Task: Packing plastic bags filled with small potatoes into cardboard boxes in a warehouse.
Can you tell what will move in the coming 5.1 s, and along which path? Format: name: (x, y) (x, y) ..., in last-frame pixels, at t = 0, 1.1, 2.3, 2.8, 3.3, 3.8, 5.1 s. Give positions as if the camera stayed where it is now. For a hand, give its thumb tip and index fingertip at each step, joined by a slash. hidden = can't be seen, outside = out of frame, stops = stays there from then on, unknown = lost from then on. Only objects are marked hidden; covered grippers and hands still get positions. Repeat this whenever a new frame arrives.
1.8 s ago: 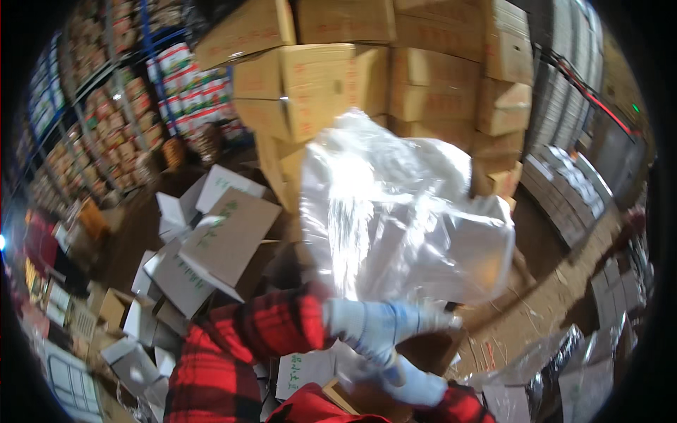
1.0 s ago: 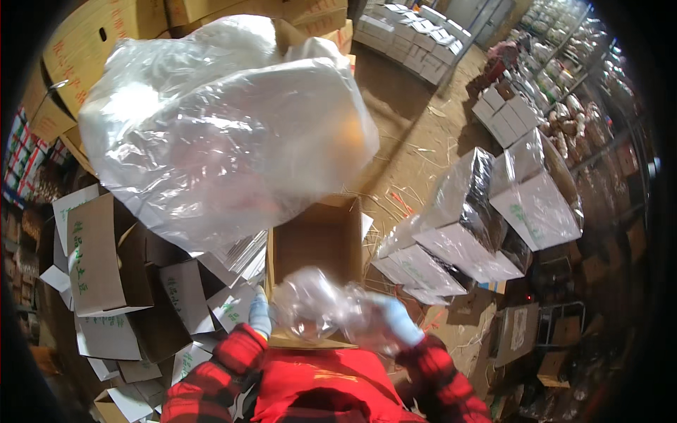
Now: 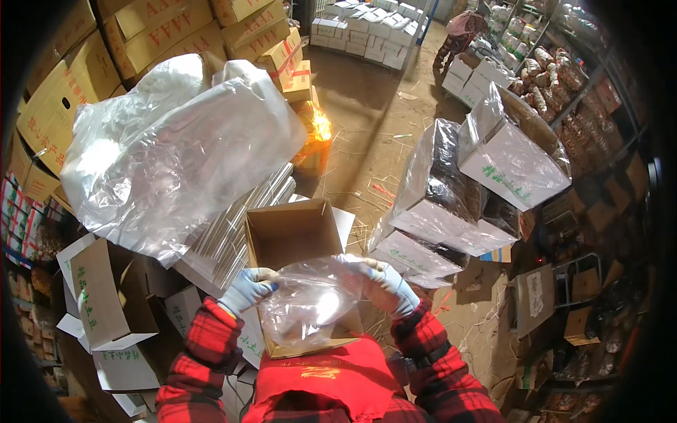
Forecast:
clear plastic liner bag: (312, 299) (294, 285) (291, 282) (289, 293) (321, 290) (306, 305) (318, 274)
white cardboard box: (299, 259) (299, 259) (299, 259) (299, 259) (299, 259) (299, 259) (313, 265)
left hand: (277, 285)/(280, 281) (310, 289)/(308, 283) (283, 278)/(285, 270) (256, 268)/(257, 264) (281, 278)/(281, 275) (205, 292)/(208, 290) (254, 331)/(258, 331)
right hand: (364, 269)/(347, 265) (333, 280)/(324, 286) (317, 284)/(318, 281) (314, 286)/(318, 283) (326, 280)/(325, 268) (395, 275)/(386, 274) (369, 344)/(364, 344)

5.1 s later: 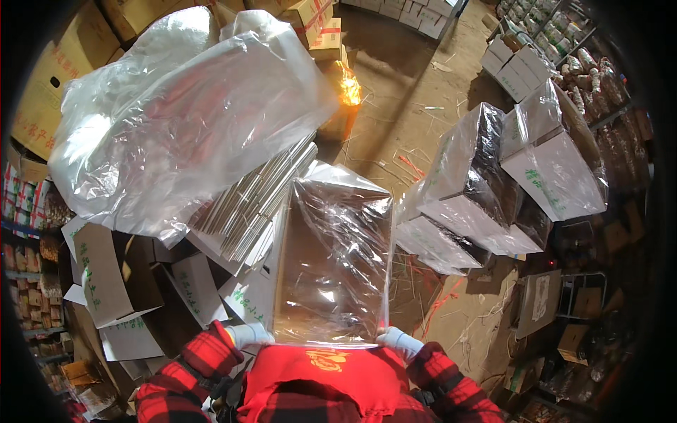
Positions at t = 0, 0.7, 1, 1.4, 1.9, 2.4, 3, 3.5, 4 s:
clear plastic liner bag: (336, 259) (337, 232) (329, 229) (321, 236) (335, 220) (538, 329) (583, 238) (564, 209) (577, 338)
white cardboard box: (333, 262) (337, 235) (331, 230) (327, 233) (351, 228) (548, 342) (587, 238) (565, 204) (579, 294)
plastic-lined white box: (553, 153) (553, 153) (553, 153) (553, 153) (553, 153) (553, 153) (553, 153) (567, 147) (637, 270)
plastic-lined white box: (465, 178) (465, 178) (465, 178) (465, 178) (465, 178) (465, 178) (465, 178) (465, 178) (497, 147)
left hand: (261, 318)/(266, 317) (273, 312)/(272, 303) (251, 277)/(248, 267) (269, 235)/(273, 232) (256, 268)/(254, 256) (539, 305)/(560, 282) (590, 165)/(595, 144) (572, 157)/(576, 154) (521, 198)/(512, 181)
right hand: (379, 339)/(374, 338) (382, 321)/(378, 304) (361, 276)/(360, 273) (377, 234)/(385, 231) (362, 284)/(373, 267) (510, 371)/(512, 352) (582, 302)/(575, 295) (593, 202)/(589, 191) (598, 355)/(599, 357)

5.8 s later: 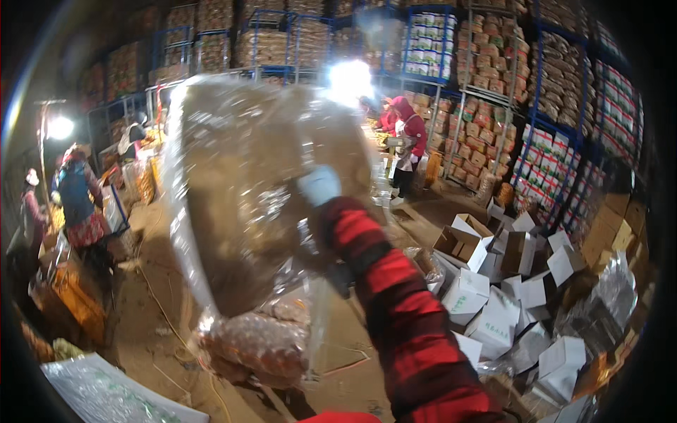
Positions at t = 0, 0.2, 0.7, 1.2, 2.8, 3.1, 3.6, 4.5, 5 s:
clear plastic liner bag: (249, 201) (154, 246) (191, 245) (202, 213) (205, 218) (235, 211) (345, 166) (424, 184) (399, 203)
white cardboard box: (249, 201) (154, 246) (186, 248) (193, 221) (203, 220) (233, 212) (344, 171) (420, 184) (399, 203)
plastic-lined white box: (338, 148) (212, 187) (225, 206) (226, 196) (234, 213) (258, 217) (262, 240) (459, 179) (423, 201)
plastic-lined white box: hidden hidden (65, 276) (96, 234) hidden hidden hidden hidden hidden
plastic-lined white box: hidden hidden (116, 296) (136, 248) (163, 236) hidden hidden hidden hidden
left hand: outside (98, 396)/(94, 390) (81, 294)/(81, 290) (110, 238)/(109, 237) (160, 240)/(161, 240) (181, 225)/(183, 226) (268, 179)/(269, 181) (299, 175)/(295, 172) (324, 187)/(317, 188)
right hand: (301, 180)/(302, 180) (194, 217)/(201, 216) (208, 226)/(213, 224) (211, 208)/(212, 207) (203, 212)/(207, 213) (232, 209)/(235, 210) (321, 164)/(324, 164) (438, 177)/(441, 178) (415, 200)/(417, 202)

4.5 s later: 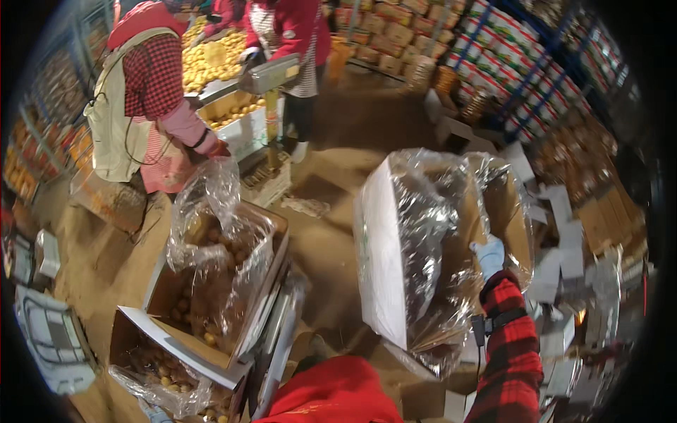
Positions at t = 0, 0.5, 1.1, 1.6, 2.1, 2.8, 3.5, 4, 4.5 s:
clear plastic liner bag: (432, 254) (331, 219) hidden hidden hidden hidden hidden hidden hidden
white cardboard box: (418, 254) (331, 219) hidden hidden hidden hidden hidden hidden hidden
plastic-lined white box: (506, 211) (368, 174) hidden hidden hidden hidden hidden hidden hidden
plastic-lined white box: hidden hidden hidden (565, 384) (565, 384) (565, 384) (565, 384) (567, 382) (552, 414)
plastic-lined white box: hidden hidden hidden (575, 389) (575, 389) (575, 389) (575, 389) (579, 384) (565, 416)
left hand: (151, 402)/(139, 397) outside outside outside (439, 419)/(436, 417) outside (548, 410)/(546, 410) (544, 411)/(542, 411) (558, 386)/(557, 380)
right hand: (476, 243)/(481, 239) (362, 198)/(364, 197) (289, 261)/(290, 264) outside unknown

